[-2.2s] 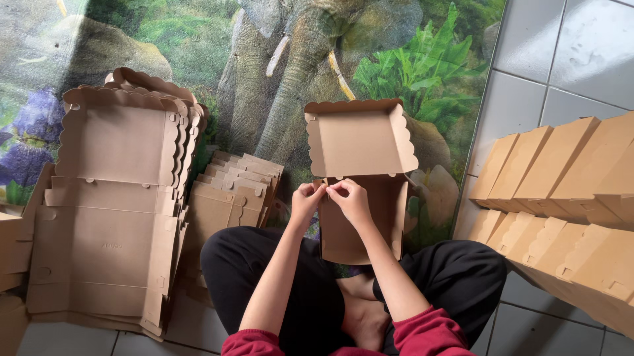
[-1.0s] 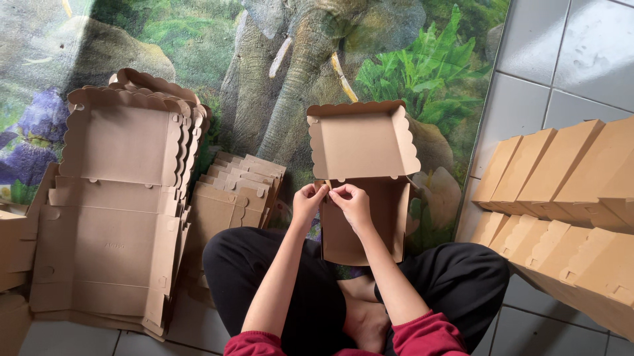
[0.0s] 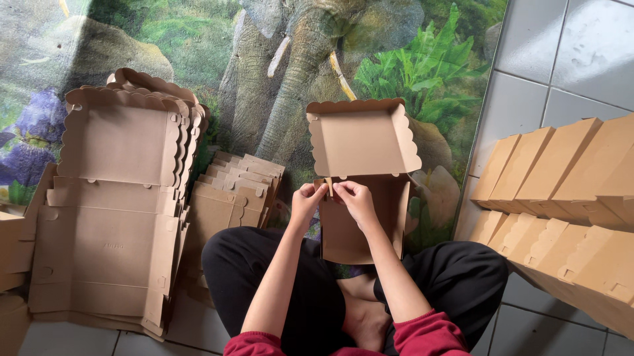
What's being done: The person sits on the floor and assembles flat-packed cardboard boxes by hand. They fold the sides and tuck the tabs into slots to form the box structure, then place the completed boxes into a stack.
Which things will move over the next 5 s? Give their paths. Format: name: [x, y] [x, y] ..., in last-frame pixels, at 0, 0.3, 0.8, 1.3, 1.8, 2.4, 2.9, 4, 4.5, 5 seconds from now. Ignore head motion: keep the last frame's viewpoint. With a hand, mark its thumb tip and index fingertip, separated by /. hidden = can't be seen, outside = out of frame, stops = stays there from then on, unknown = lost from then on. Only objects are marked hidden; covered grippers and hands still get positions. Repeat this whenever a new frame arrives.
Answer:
brown cardboard box with scalloped lid: [364, 180] [363, 181] [362, 181] [362, 181] [363, 183] [363, 185] [362, 185] [362, 185] [363, 187] [373, 202]
left hand: [327, 187]/[326, 191] [330, 187]/[326, 194] [333, 187]/[328, 194] [319, 190]/[318, 191] [326, 199]/[323, 194] [312, 209]/[322, 198] [312, 208]/[322, 196] [313, 208]/[323, 196] [312, 210]/[320, 202] [365, 263]/[376, 258]
right hand: [332, 185]/[332, 186] [330, 188]/[330, 185] [328, 187]/[328, 186] [326, 188]/[326, 187] [325, 186]/[325, 186] [323, 195]/[331, 196] [324, 196]/[329, 200] [323, 199]/[328, 207] [358, 210]/[365, 228] [433, 216]/[432, 218]

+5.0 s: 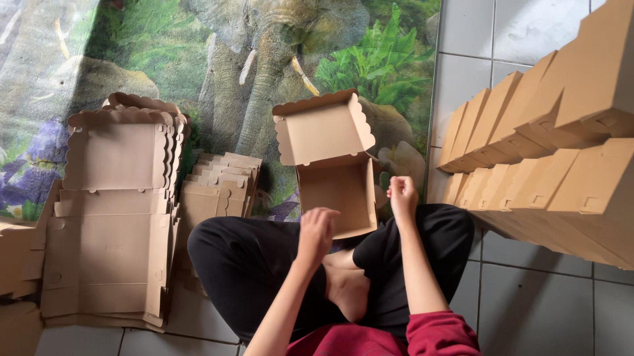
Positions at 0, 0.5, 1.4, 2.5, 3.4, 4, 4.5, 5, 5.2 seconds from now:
brown cardboard box with scalloped lid: [330, 165] [331, 165] [337, 160] [341, 160] [344, 154] [346, 156] stops
left hand: [331, 221]/[339, 215] [386, 226]/[373, 206] [351, 233]/[358, 211] [358, 229]/[367, 209] [378, 172]/[371, 166] [370, 183]/[370, 180] [368, 186]/[370, 182] stops
right hand: [394, 179]/[394, 182] [381, 184]/[386, 176] [372, 184]/[373, 185] [368, 186]/[371, 186] [376, 181]/[382, 174] [370, 179]/[377, 174] stops

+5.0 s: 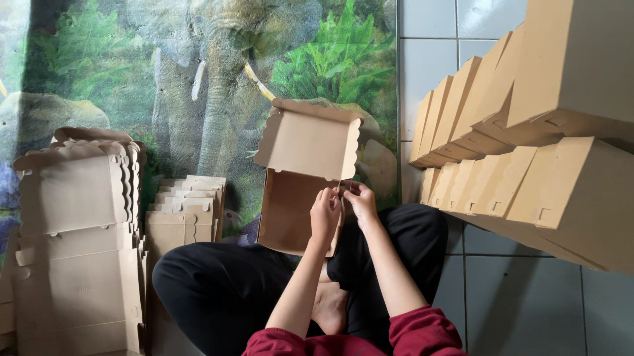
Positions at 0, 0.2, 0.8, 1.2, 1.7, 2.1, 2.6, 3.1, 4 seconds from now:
left hand: [336, 200]/[335, 197] [334, 198]/[333, 196] [337, 199]/[334, 196] [339, 198]/[339, 196] [340, 185]/[337, 185] [335, 185]/[335, 185] [337, 187]/[336, 186] [337, 187]/[336, 188] [315, 197]/[316, 193]

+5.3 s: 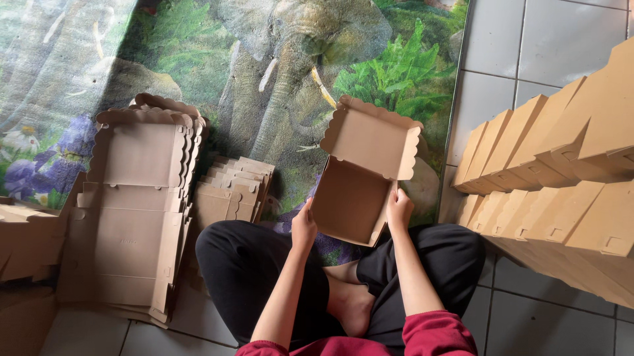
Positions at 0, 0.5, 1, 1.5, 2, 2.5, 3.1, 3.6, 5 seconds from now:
brown cardboard box with scalloped lid: [362, 171] [362, 169] [364, 167] [364, 167] [345, 192] [348, 193] [352, 203] [365, 214] [354, 204]
left hand: [309, 211]/[311, 197] [312, 210]/[313, 195] [313, 209]/[315, 195] [312, 209]/[314, 196] [312, 207]/[310, 194] [282, 203]/[297, 205] [303, 230]/[306, 227] [330, 255]/[338, 250] [351, 254]/[350, 258]
right hand: [394, 190]/[395, 200] [397, 188]/[396, 195] [392, 181]/[398, 181] [408, 168]/[412, 161] [404, 187]/[388, 173] [415, 219]/[402, 201] [373, 271]/[352, 272] [347, 259]/[355, 254] [357, 251]/[356, 245]

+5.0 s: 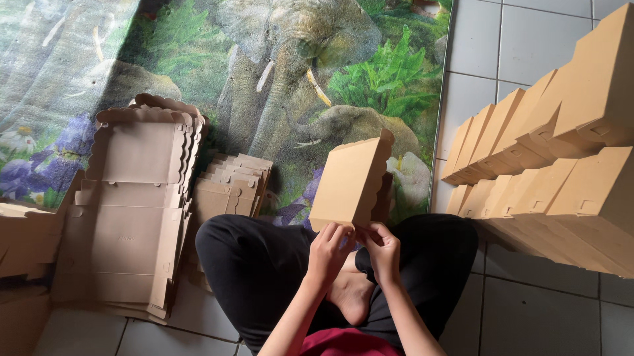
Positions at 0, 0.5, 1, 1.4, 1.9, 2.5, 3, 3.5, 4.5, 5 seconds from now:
left hand: [352, 231]/[352, 234] [349, 228]/[347, 229] [355, 231]/[354, 229] [352, 230]/[355, 231] [341, 224]/[343, 223] [318, 220]/[319, 221] [332, 222]/[311, 206] [339, 233]/[327, 199] [343, 227]/[324, 190] [346, 228]/[332, 190]
right hand: [357, 230]/[356, 225] [352, 233]/[353, 226] [359, 227]/[361, 223] [357, 230]/[356, 223] [354, 226]/[354, 224] [322, 218]/[324, 218] [329, 213]/[326, 208] [327, 228]/[330, 223] [337, 218]/[348, 226] [349, 219]/[342, 217]

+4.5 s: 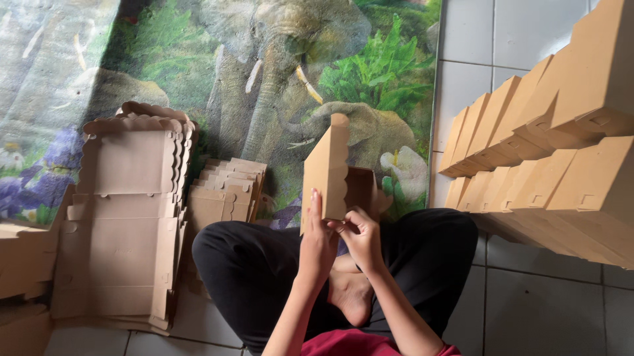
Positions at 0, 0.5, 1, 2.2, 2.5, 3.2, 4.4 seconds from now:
brown cardboard box with scalloped lid: [338, 178] [338, 179] [336, 183] [332, 185] [329, 185] [330, 186] [330, 191]
left hand: [338, 231]/[315, 194] [341, 231]/[324, 193] [293, 219]/[290, 178] [348, 219]/[345, 212] [345, 218]/[340, 216] [352, 217]/[348, 217] [355, 222]/[355, 223]
right hand: [331, 223]/[342, 230] [343, 222]/[336, 221] [368, 188]/[388, 174] [359, 227]/[362, 231] [363, 221]/[364, 224] [366, 220]/[369, 218] [362, 227]/[366, 224]

